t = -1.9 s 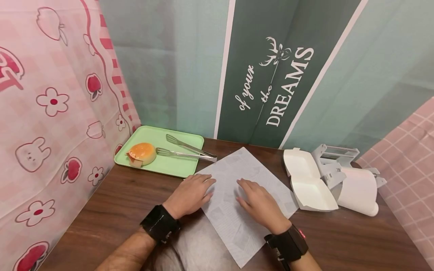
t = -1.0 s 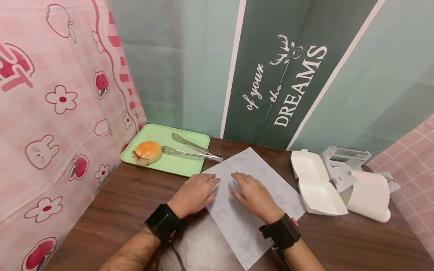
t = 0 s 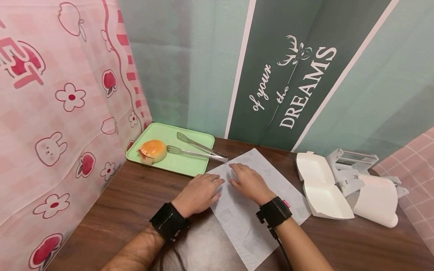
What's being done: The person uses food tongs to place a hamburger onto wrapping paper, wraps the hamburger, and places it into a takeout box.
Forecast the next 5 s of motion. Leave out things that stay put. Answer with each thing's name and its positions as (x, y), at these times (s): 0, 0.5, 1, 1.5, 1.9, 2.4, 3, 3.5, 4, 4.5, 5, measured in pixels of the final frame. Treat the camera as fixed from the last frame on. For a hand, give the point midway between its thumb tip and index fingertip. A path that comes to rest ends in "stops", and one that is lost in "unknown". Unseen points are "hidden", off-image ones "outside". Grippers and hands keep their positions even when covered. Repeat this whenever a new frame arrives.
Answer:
metal food tongs: (198, 150) (198, 150) (198, 150) (198, 150) (198, 150) (196, 149) (200, 150) (203, 152) (197, 151) (189, 152) (187, 153)
left hand: (226, 189) (225, 188) (225, 189) (223, 190) (222, 190) (223, 190) (224, 189) (222, 187) (217, 183) (206, 169) (201, 167)
right hand: (234, 173) (230, 166) (225, 160) (221, 158) (218, 157) (218, 157) (219, 157) (222, 158) (217, 158) (209, 158) (206, 161)

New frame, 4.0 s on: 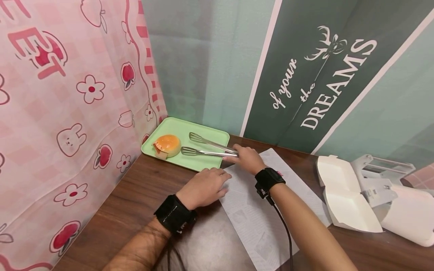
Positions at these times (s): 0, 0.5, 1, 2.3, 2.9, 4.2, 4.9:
metal food tongs: (212, 148) (204, 150) (201, 150) (200, 152) (217, 154) (275, 175) (306, 202)
hamburger: (167, 146) (167, 146) (167, 146) (167, 144) (183, 143) (239, 158) (267, 178)
left hand: (233, 184) (221, 169) (216, 166) (220, 169) (220, 170) (223, 170) (224, 173)
right hand: (233, 157) (224, 156) (221, 159) (221, 163) (238, 167) (301, 195) (337, 228)

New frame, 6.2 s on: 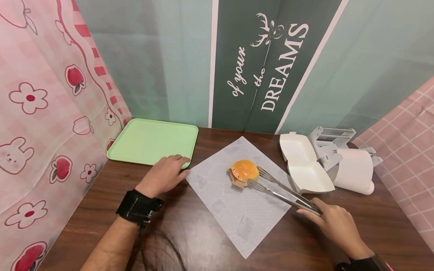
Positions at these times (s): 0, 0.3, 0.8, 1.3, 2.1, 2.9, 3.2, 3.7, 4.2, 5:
metal food tongs: (282, 191) (281, 193) (275, 187) (282, 181) (256, 168) (223, 158) (217, 155) (205, 148) (193, 146) (180, 145)
right hand: (313, 214) (311, 214) (303, 206) (310, 204) (285, 190) (249, 176) (242, 171) (231, 162) (218, 157) (204, 150)

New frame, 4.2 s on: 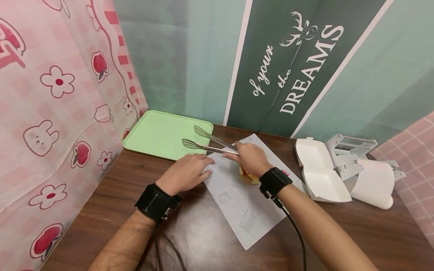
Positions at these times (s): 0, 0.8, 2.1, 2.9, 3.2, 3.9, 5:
metal food tongs: (213, 144) (199, 141) (194, 137) stops
hamburger: (248, 175) (248, 175) (248, 175) (248, 175) (248, 175) (248, 175) (251, 190)
printed wrapping paper: (251, 187) (251, 187) (251, 187) (251, 187) (251, 187) (252, 188) (250, 206)
left hand: (216, 169) (215, 168) (215, 173) (217, 176) (218, 177) (218, 178) (225, 175)
right hand: (235, 157) (220, 148) (227, 141) (253, 158) (264, 169) (269, 182) (270, 199)

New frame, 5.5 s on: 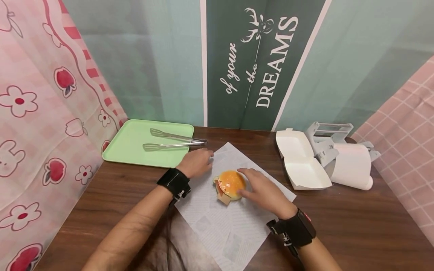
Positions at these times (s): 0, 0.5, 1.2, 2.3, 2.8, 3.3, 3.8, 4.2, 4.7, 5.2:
left hand: (216, 161) (227, 151) (227, 153) (234, 154) (235, 160) (235, 168) (233, 183) (230, 190) (233, 196) (232, 198)
right hand: (243, 182) (246, 186) (245, 186) (250, 186) (250, 187) (251, 188) (257, 198) stops

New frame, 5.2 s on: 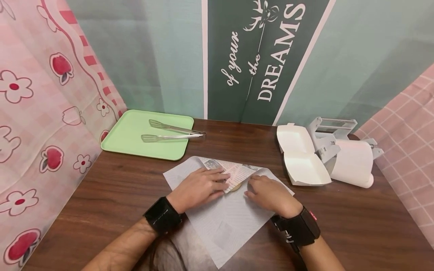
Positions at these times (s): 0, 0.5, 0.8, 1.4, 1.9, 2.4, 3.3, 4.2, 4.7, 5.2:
printed wrapping paper: (228, 196) (228, 196) (228, 195) (227, 195) (228, 195) (227, 194) (227, 188) (227, 181) (227, 179) (228, 178)
left hand: (230, 193) (230, 191) (230, 191) (230, 191) (229, 191) (224, 186) (230, 181) (230, 178) (232, 170) (232, 166)
right hand: (254, 193) (264, 209) (260, 231) (253, 235) (246, 240) (243, 233) (246, 202) (248, 175) (248, 167) (248, 165)

